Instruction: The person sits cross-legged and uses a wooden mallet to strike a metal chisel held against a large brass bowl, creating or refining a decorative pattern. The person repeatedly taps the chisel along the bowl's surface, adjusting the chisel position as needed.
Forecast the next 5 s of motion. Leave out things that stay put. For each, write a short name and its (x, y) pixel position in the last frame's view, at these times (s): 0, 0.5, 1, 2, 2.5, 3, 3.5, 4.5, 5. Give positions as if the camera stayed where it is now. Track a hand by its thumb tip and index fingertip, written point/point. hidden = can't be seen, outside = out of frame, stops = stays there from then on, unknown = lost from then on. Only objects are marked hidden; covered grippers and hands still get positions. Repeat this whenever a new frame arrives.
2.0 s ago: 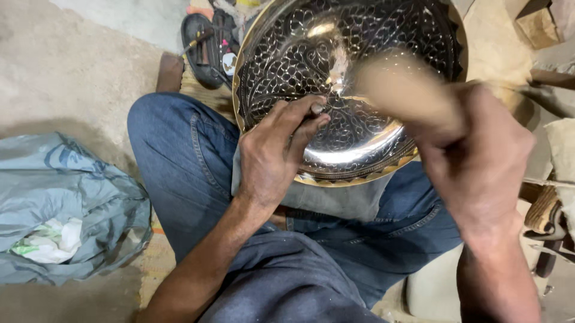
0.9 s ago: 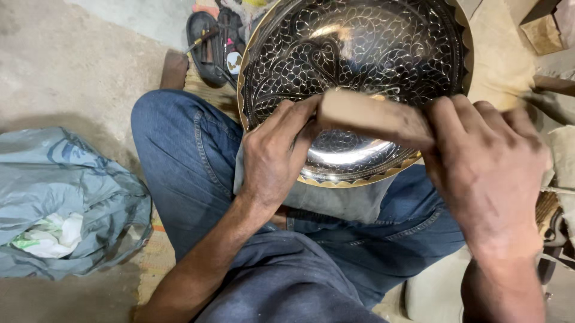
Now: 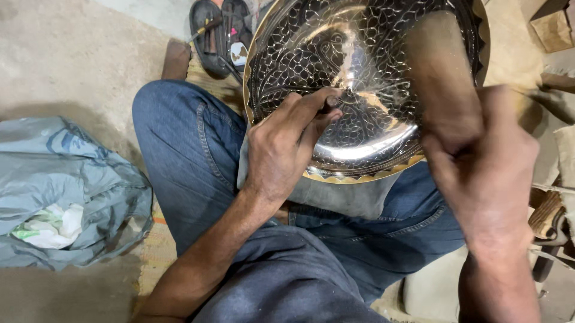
wooden mallet: (446, 83) (442, 81) (533, 93) (430, 85) (387, 113) (394, 116) (392, 115) (392, 116) (384, 117)
metal chisel: (330, 103) (329, 104) (330, 104) (327, 104) (324, 107) (322, 111) stops
right hand: (425, 126)/(458, 121) (433, 132)/(447, 122) (441, 127)/(449, 114) (440, 126)/(464, 108) (436, 122)/(457, 121) (439, 126)/(467, 119) (442, 123)/(462, 121) (442, 133)/(462, 126) (425, 127)/(456, 121)

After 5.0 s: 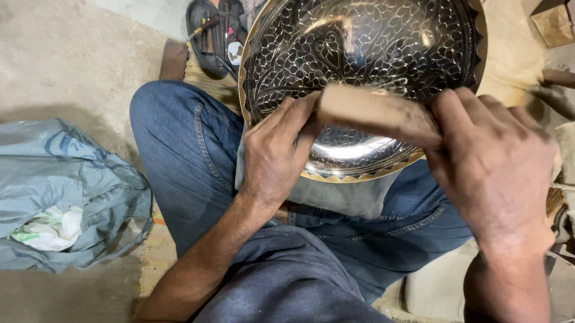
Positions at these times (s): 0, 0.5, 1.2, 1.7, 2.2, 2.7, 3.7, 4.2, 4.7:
wooden mallet: (383, 115) (390, 110) (386, 123) (385, 120) (393, 107) (383, 120) (405, 96) (397, 102) (397, 106)
right hand: (425, 125)/(455, 119) (428, 132)/(452, 116) (433, 127)/(453, 115) (429, 124)/(455, 119) (435, 124)/(462, 116) (425, 130)/(447, 112) (433, 133)/(459, 113) stops

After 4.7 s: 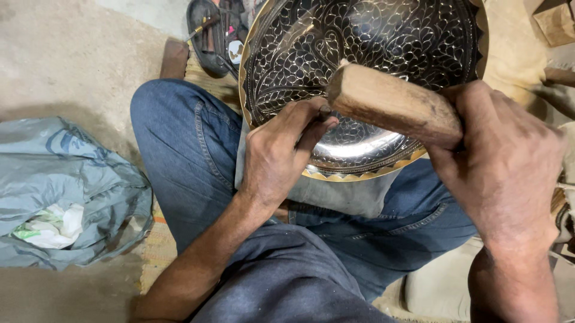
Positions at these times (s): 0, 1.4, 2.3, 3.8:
wooden mallet: (398, 105) (400, 106) (401, 105) (387, 120)
right hand: (434, 129)/(459, 108) (434, 124)/(461, 109) (430, 134)/(452, 117) (426, 131)/(454, 127)

